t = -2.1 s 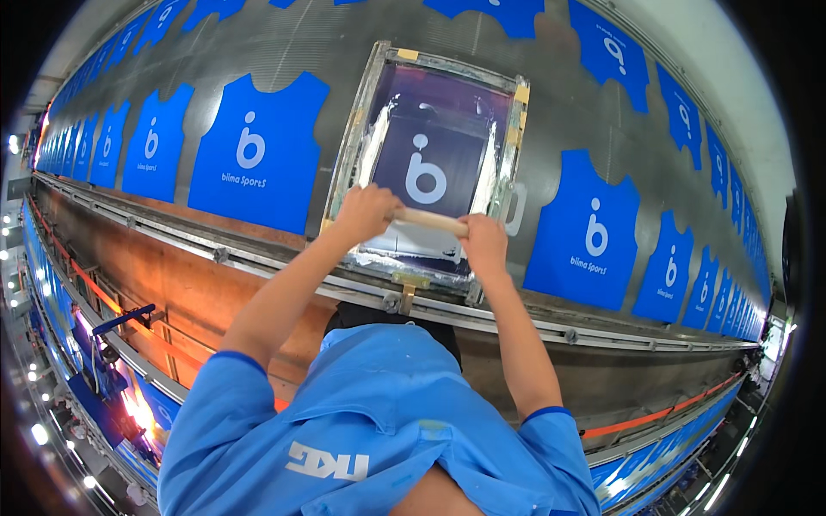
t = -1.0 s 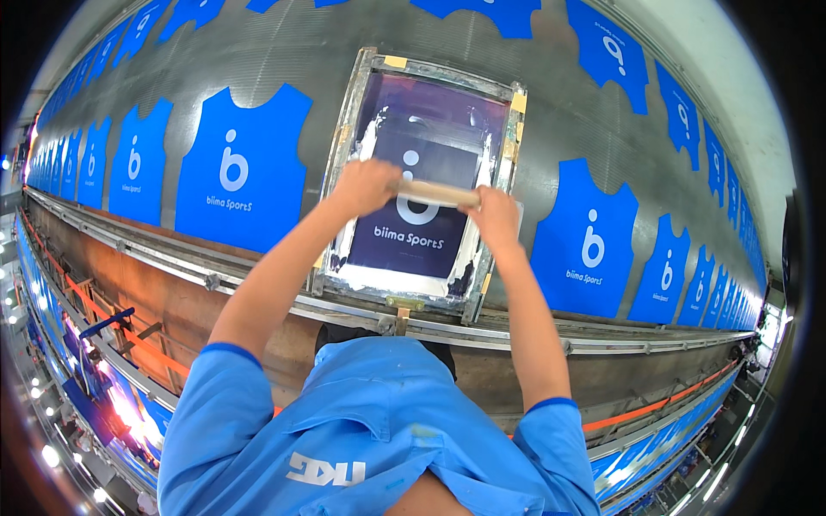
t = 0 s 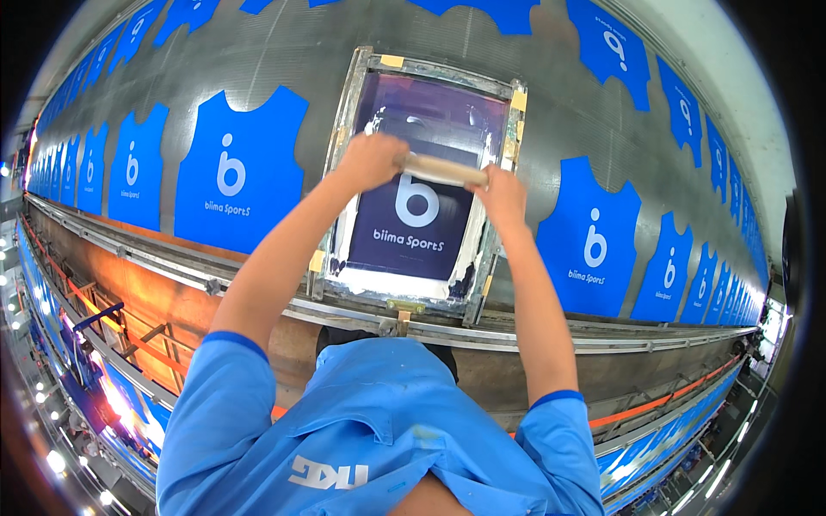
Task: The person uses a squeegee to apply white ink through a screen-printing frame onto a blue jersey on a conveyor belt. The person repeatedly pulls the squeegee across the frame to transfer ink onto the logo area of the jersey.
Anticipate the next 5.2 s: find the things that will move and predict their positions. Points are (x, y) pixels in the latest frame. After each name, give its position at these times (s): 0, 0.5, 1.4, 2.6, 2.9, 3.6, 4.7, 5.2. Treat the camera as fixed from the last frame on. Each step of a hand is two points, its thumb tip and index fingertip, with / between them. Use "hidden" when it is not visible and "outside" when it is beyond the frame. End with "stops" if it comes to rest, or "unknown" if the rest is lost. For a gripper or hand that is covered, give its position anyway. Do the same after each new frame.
wooden squeegee: (443, 169) (421, 231) (415, 250) (437, 124) (440, 197) (283, 259) (279, 109) (265, 196)
metal screen-printing frame: (421, 181) (421, 181) (421, 181) (418, 193) (424, 188) (283, 171) (262, 165) (262, 165)
left hand: (397, 166)/(400, 155) (375, 230)/(379, 227) (372, 245)/(377, 241) (406, 128)/(415, 112) (398, 202)/(411, 189) (247, 265)/(249, 253) (251, 118)/(259, 103) (234, 197)/(239, 190)
right hand: (469, 186)/(486, 179) (455, 245)/(462, 233) (450, 261)/(457, 250) (505, 200)/(509, 193) (514, 190)/(515, 183) (380, 161)/(382, 158) (300, 117)/(311, 96) (288, 205)/(295, 197)

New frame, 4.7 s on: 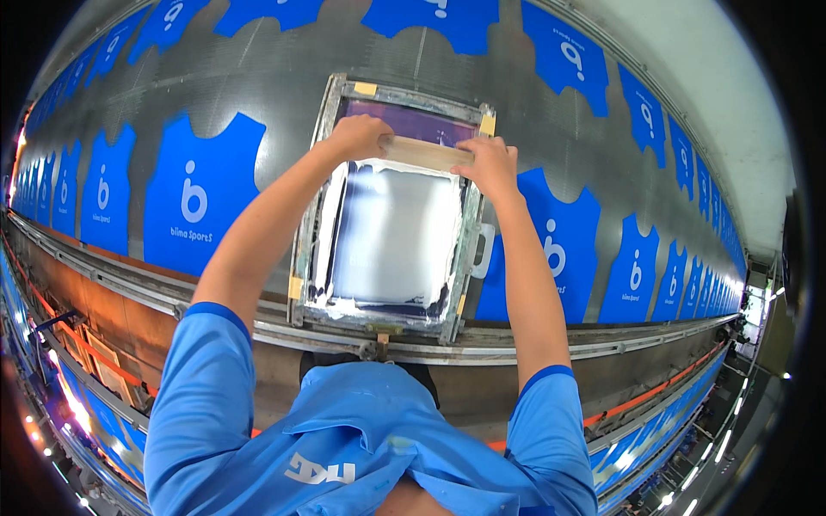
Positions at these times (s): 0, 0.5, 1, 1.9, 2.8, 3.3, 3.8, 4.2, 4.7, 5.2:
wooden squeegee: (422, 154) (402, 246) (390, 305) (391, 300) (406, 248) (416, 211) (414, 192) (393, 307) (395, 272) (413, 156)
left hand: (382, 156)/(388, 139) (360, 245)/(365, 236) (343, 304)/(354, 300) (349, 301)/(356, 292) (361, 248)/(365, 239) (376, 211)/(373, 208) (379, 192)/(380, 187) (348, 311)/(358, 301) (385, 279)/(369, 260) (389, 161)/(396, 144)
right hand: (453, 169)/(463, 149) (430, 256)/(437, 248) (432, 317)/(426, 302) (429, 306)/(428, 294) (437, 258)/(442, 246) (452, 222)/(458, 211) (447, 204)/(459, 196) (431, 312)/(428, 301) (428, 282)/(434, 265) (473, 224)/(477, 218)

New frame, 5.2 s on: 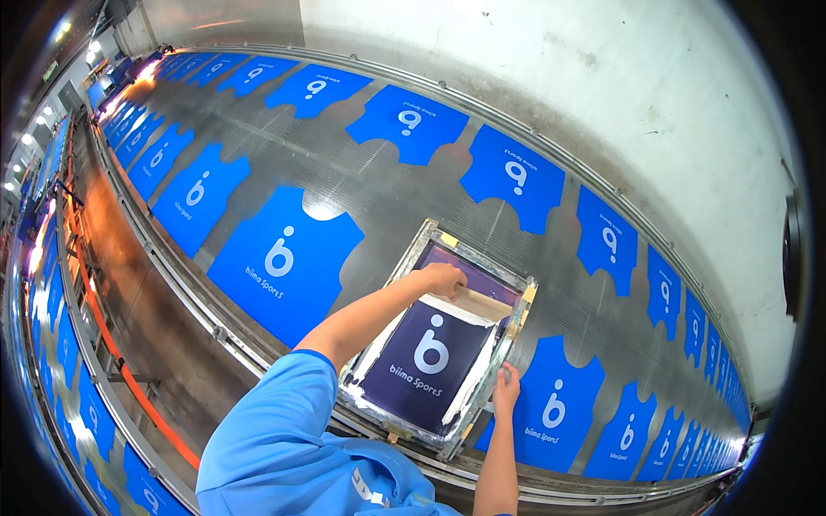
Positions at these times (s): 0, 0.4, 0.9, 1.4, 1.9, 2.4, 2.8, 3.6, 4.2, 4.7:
wooden squeegee: (472, 302) (450, 358) (380, 399) (269, 325) (258, 319) (322, 226) (331, 225) (250, 311) (307, 259) (296, 262)
metal screen-printing frame: (439, 337) (442, 335) (404, 316) (307, 254) (296, 253) (303, 255) stops
left hand: (452, 300)/(462, 288) (417, 351)/(430, 347) (345, 386)/(354, 379) (245, 311)/(248, 308) (230, 303)/(240, 299) (295, 220)/(302, 214) (306, 219)/(315, 211) (228, 294)/(237, 288) (283, 247)/(286, 242) (271, 252)/(275, 248)
right hand: (498, 371)/(503, 367) (512, 351)/(514, 348) (500, 339)/(498, 335) (376, 291)/(378, 290) (359, 280)/(365, 278) (351, 260)/(362, 244) (344, 241)/(358, 235) (273, 336)/(274, 317) (322, 279)/(333, 271) (316, 282)/(321, 271)

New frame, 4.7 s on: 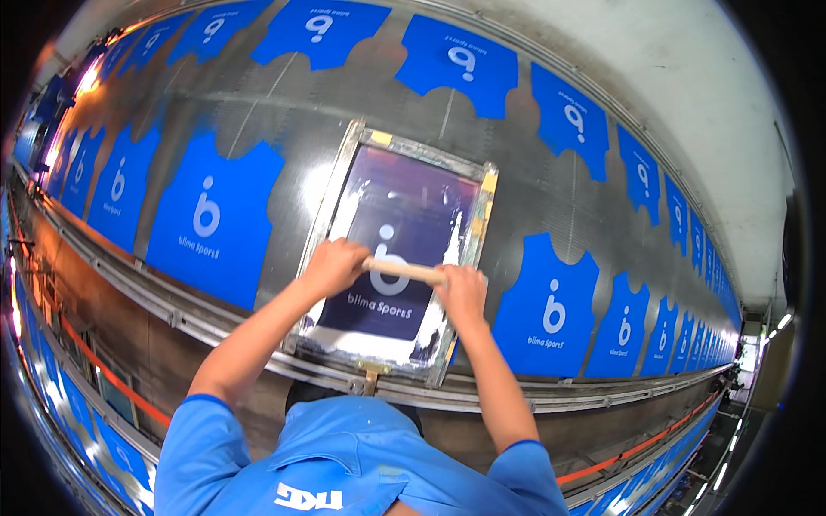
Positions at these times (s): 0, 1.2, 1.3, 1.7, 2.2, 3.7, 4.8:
wooden squeegee: (403, 271) (412, 214) (419, 194) (394, 273) (380, 322) (381, 360) (332, 279)
metal screen-printing frame: (396, 253) (396, 253) (396, 253) (396, 253) (396, 253) (375, 273) (387, 268)
left hand: (362, 268)/(365, 262) (376, 213)/(377, 203) (381, 192)/(382, 183) (356, 269)/(359, 261) (361, 329)/(350, 314) (348, 362)/(362, 353) (318, 309)/(305, 297)
right hand: (436, 285)/(440, 272) (441, 229)/(454, 221) (449, 210)/(460, 201) (423, 285)/(432, 278) (401, 334)/(412, 321) (490, 254)/(488, 249) (471, 277)/(476, 273)

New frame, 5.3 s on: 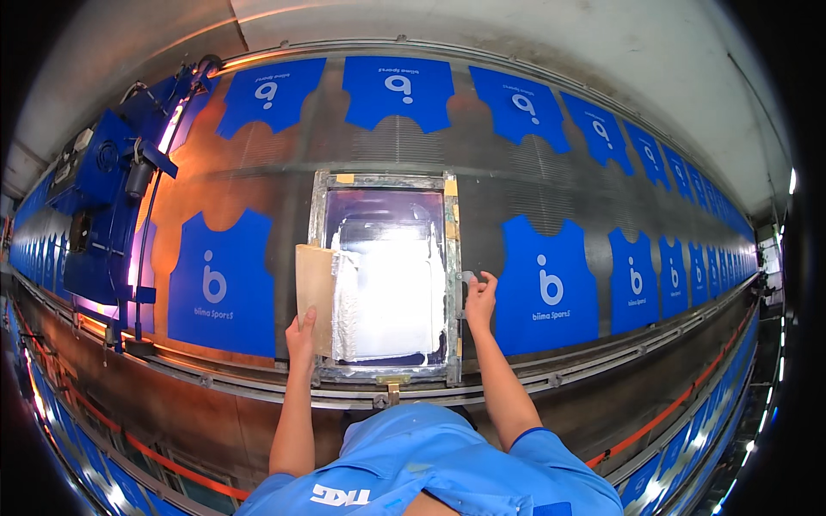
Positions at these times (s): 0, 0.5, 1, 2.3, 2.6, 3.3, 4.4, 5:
wooden squeegee: (318, 301) (296, 299) (295, 304) (238, 443) (240, 441) (239, 426) (231, 431) (232, 440)
metal screen-printing frame: (386, 276) (400, 280) (449, 285) (279, 392) (256, 374) (246, 368) (227, 422) (230, 432)
left hand: (312, 309)/(315, 308) (290, 307)/(296, 306) (277, 310)/(296, 292) (238, 453)/(241, 428) (236, 452)/(236, 426) (236, 438)/(242, 422) (234, 448)/(250, 433) (237, 455)/(251, 439)
right hand: (472, 279)/(478, 275) (455, 282)/(460, 275) (498, 315)/(493, 313) (362, 368)/(362, 373) (313, 353)/(316, 345) (302, 355)/(302, 342) (288, 353)/(289, 339) (278, 360)/(277, 347)

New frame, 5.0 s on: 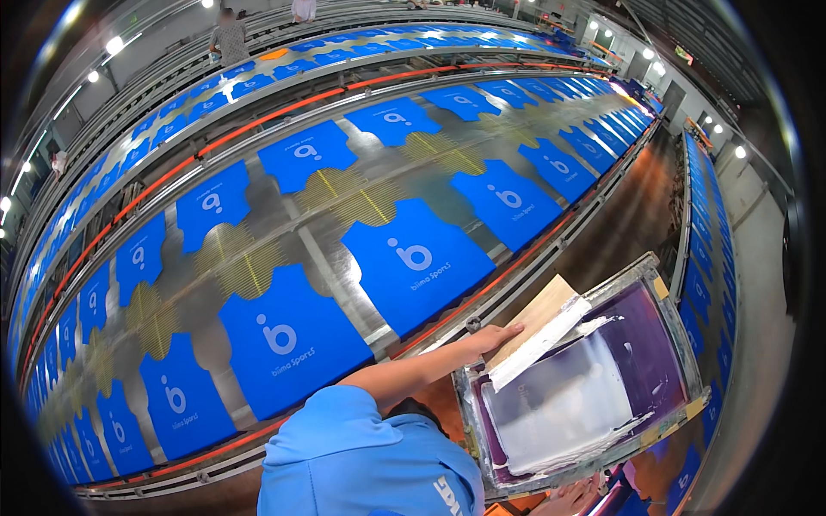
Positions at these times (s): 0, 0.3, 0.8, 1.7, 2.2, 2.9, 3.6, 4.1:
wooden squeegee: (537, 330) (535, 333) (537, 340) (541, 334) (549, 336) (546, 336) (543, 327) (566, 335)
metal screen-printing frame: (581, 382) (583, 383) (583, 400) (590, 421) (591, 431) (588, 433) (592, 424) (591, 424)
left hand: (523, 325)/(520, 346) (524, 325)/(520, 347) (531, 331)/(522, 351) (538, 327)/(540, 339) (546, 328)/(549, 340) (542, 330)/(546, 343) (542, 324)/(542, 338) (568, 326)/(562, 337)
right hand: (591, 471)/(595, 469) (585, 477)/(589, 475) (568, 489)/(569, 489) (560, 486)/(563, 486) (562, 487)/(563, 486) (573, 489)/(575, 486) (583, 484)/(595, 484) (576, 484)/(578, 490)

